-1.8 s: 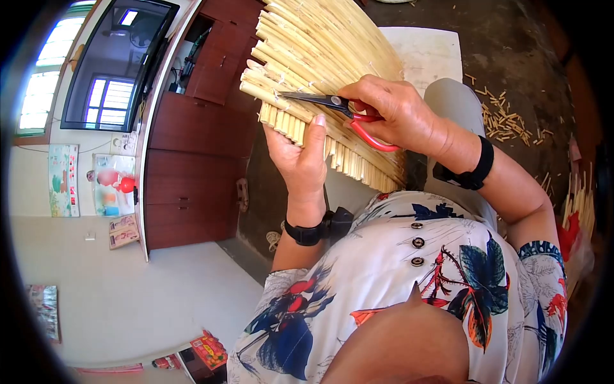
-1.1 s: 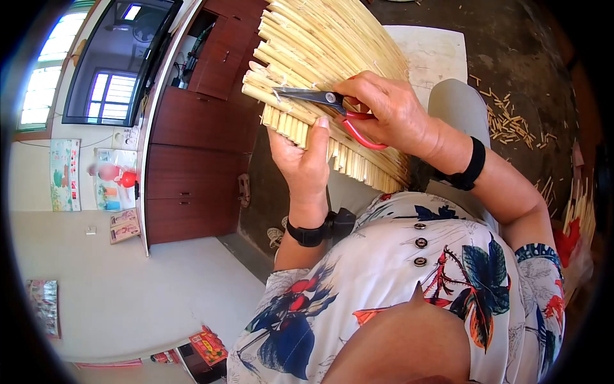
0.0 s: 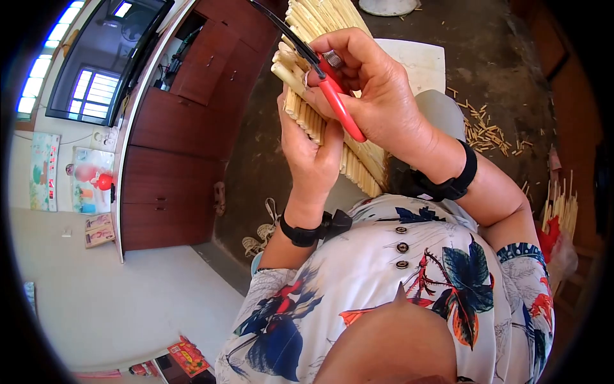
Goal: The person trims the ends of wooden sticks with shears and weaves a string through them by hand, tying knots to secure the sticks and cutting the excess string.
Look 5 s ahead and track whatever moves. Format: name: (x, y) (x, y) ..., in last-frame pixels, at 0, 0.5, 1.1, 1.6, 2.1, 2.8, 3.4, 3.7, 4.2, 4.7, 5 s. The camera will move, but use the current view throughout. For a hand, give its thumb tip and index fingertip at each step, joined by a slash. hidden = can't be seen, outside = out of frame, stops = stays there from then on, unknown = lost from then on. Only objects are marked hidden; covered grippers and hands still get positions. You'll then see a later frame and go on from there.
red-handled shears: (319, 69) (315, 87) (349, 181) (348, 96) (327, 87) (332, 104) (329, 109) (334, 109) (322, 98) (293, 85) (293, 85)
woven panel of wooden sticks: (331, 72) (342, 70) (346, 74) (330, 87) (329, 86) (326, 85) (325, 85) (324, 87) (321, 89) (319, 100) (319, 101)
left hand: (338, 112)/(301, 71) (358, 117)/(325, 80) (333, 113)/(306, 84) (322, 113)/(295, 85) unknown
right hand: (309, 93)/(312, 49) (322, 102)/(316, 66) (355, 182)/(346, 157) (357, 102)/(354, 76) (344, 85)/(331, 72) (338, 132)/(330, 106) (335, 137)/(325, 109) (337, 134)/(332, 103) (333, 102)/(325, 79) (311, 78)/(291, 69) (312, 76)/(291, 70)

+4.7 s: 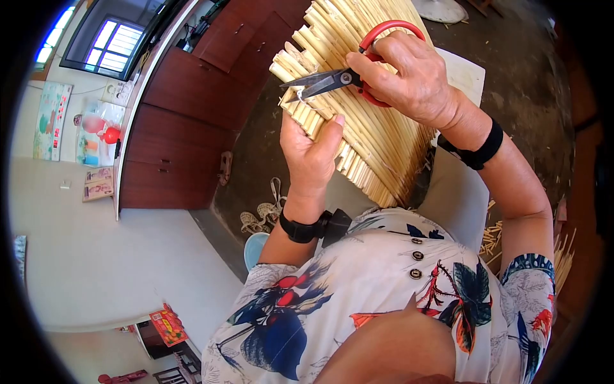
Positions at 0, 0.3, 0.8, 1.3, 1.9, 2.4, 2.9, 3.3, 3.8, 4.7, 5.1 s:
red-handled shears: (351, 78) (350, 77) (353, 68) (357, 149) (378, 163) (362, 183) (334, 184) (337, 188) (333, 181) (336, 182) (333, 187)
woven panel of wooden sticks: (363, 96) (363, 97) (364, 96) (341, 108) (343, 123) (340, 128) stops
thin white string: (300, 95) (300, 95) (300, 95) (300, 95) (288, 142) (271, 151) (268, 160) (275, 161) (269, 153) stops
left hand: (338, 115)/(317, 81) (337, 116)/(317, 83) (334, 119)/(303, 81) (310, 149)/(272, 117) (278, 141)/(274, 137) (265, 157)/(262, 155) (258, 165)/(257, 167) (269, 172)/(269, 172) (258, 158)/(250, 159) (254, 154)/(249, 154) (264, 161)/(255, 160)
right hand: (369, 75)/(354, 61) (370, 73)/(353, 61) (359, 78)/(354, 54) (357, 172)/(361, 137) (372, 183)/(379, 174) (359, 213)/(368, 199) (332, 205)/(348, 207) (343, 205)/(352, 212) (341, 196)/(350, 208) (342, 195)/(349, 210) (342, 203)/(350, 215)

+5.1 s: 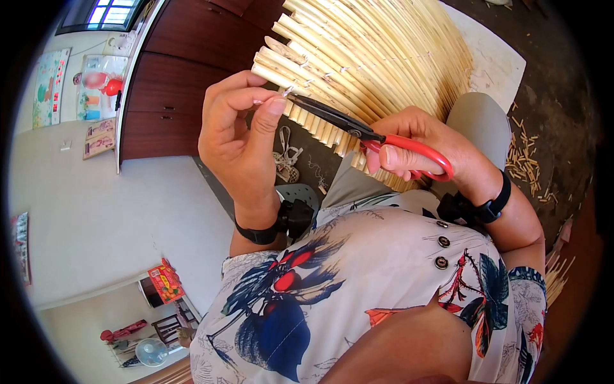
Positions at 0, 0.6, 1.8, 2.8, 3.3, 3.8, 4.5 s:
red-handled shears: (365, 133) (365, 129) (386, 108) (365, 126) (369, 126) (370, 126) (367, 117)
thin white string: (286, 93) (289, 93) (302, 90) (284, 86) (287, 83) stops
left hand: (281, 94)/(270, 91) (291, 99)/(278, 93) (291, 96)/(289, 86) (267, 85)/(269, 81) (274, 79)/(268, 74) (273, 86)/(269, 82) (274, 94)/(272, 90)
right hand: (380, 154)/(377, 170) (381, 148)/(376, 166) (399, 119)/(390, 146) (376, 142)/(376, 163) (379, 140)/(384, 167) (379, 137)/(382, 166) (376, 125)/(377, 162)

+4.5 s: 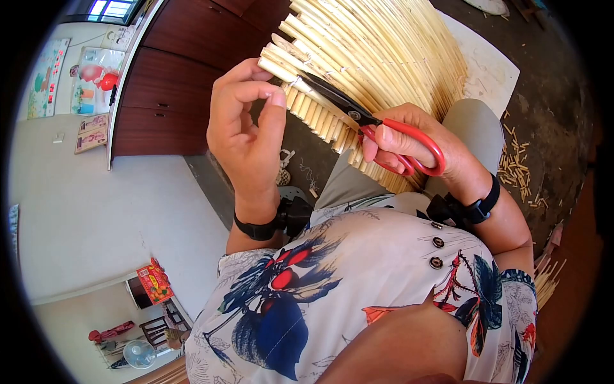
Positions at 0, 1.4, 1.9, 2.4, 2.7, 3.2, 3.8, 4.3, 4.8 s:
red-handled shears: (365, 118) (372, 124) (366, 133) (370, 128) (376, 143) (370, 130) (372, 119) (383, 125) (388, 128)
woven panel of wooden sticks: (372, 77) (371, 78) (370, 78) (370, 78) (370, 79) (380, 74) (379, 65) stops
thin white string: (291, 84) (306, 91) (299, 96) (288, 91) (285, 89) (317, 86) stops
left hand: (274, 92)/(273, 88) (291, 99)/(287, 98) (285, 98)/(275, 99) (269, 99)/(266, 99) (261, 89)/(258, 84) (292, 45)/(302, 35) (287, 39)/(308, 31) (286, 42)/(312, 36) (293, 49)/(312, 35)
right hand: (375, 125)/(373, 163) (371, 144)/(382, 156) (354, 159)/(383, 153) (358, 154)/(383, 149) (366, 171)/(389, 162) (361, 160)/(396, 141) (360, 154)/(395, 129) (369, 156)/(394, 128) (378, 161)/(391, 145)

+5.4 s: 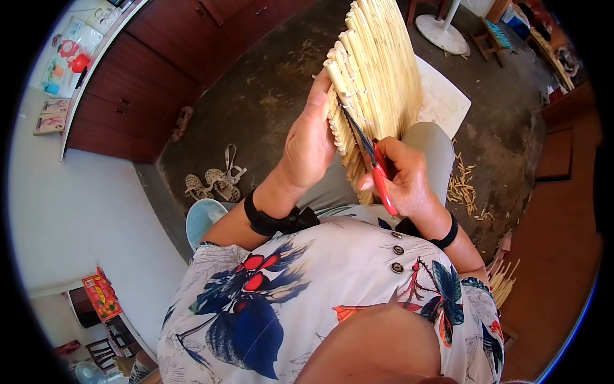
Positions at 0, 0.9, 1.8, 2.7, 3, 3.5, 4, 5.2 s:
red-handled shears: (371, 154) (427, 122) (520, 224) (519, 226) (515, 226) (516, 224) (507, 184) (362, 150)
woven panel of wooden sticks: (374, 88) (390, 93) (466, 135) (464, 133) (462, 132) (461, 142) (449, 103) (357, 111)
thin white string: (345, 100) (385, 116) (490, 186) (490, 188) (487, 187) (446, 160) (475, 160) (314, 111)
left hand: (317, 87)/(344, 56) (341, 102)/(360, 64) (479, 181)/(485, 172) (476, 180)/(482, 176) (476, 179)/(480, 175) (426, 139)/(429, 139) (454, 182)/(444, 113) (291, 93)/(295, 74)
right hand: (351, 183)/(375, 162) (370, 179)/(402, 118) (477, 204)/(509, 178) (475, 202)/(508, 183) (470, 203)/(504, 182) (474, 198)/(503, 184) (438, 178)/(471, 139) (362, 167)/(383, 153)

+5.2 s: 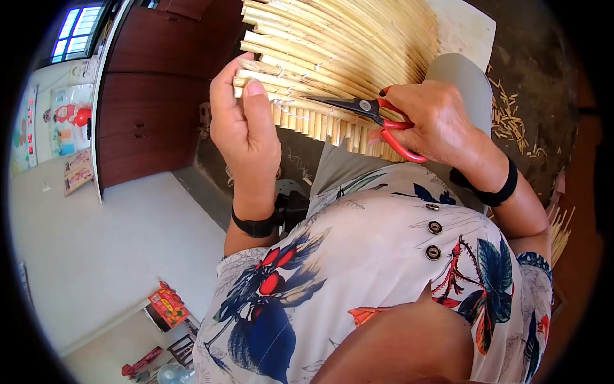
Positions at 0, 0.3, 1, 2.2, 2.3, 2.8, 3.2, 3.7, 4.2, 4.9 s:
red-handled shears: (371, 108) (360, 108) (362, 115) (403, 80) (399, 89) (357, 99) (359, 114) (424, 63) (378, 110) (367, 115)
left hand: (248, 80)/(247, 54) (244, 84)/(248, 57) (243, 84)/(250, 57) (247, 76)/(253, 55) (248, 73)/(254, 52) (241, 69)/(256, 52) (240, 69)/(257, 52) (237, 71)/(251, 54) (238, 72)/(253, 55) (235, 86)/(245, 64)
right hand: (377, 129)/(399, 106) (367, 132)/(390, 107) (366, 146)/(388, 115) (375, 117)/(396, 116) (384, 108)/(404, 111) (359, 126)/(378, 87) (353, 143)/(372, 131) (414, 69)/(420, 94) (371, 138)/(401, 123) (361, 143)/(394, 123)

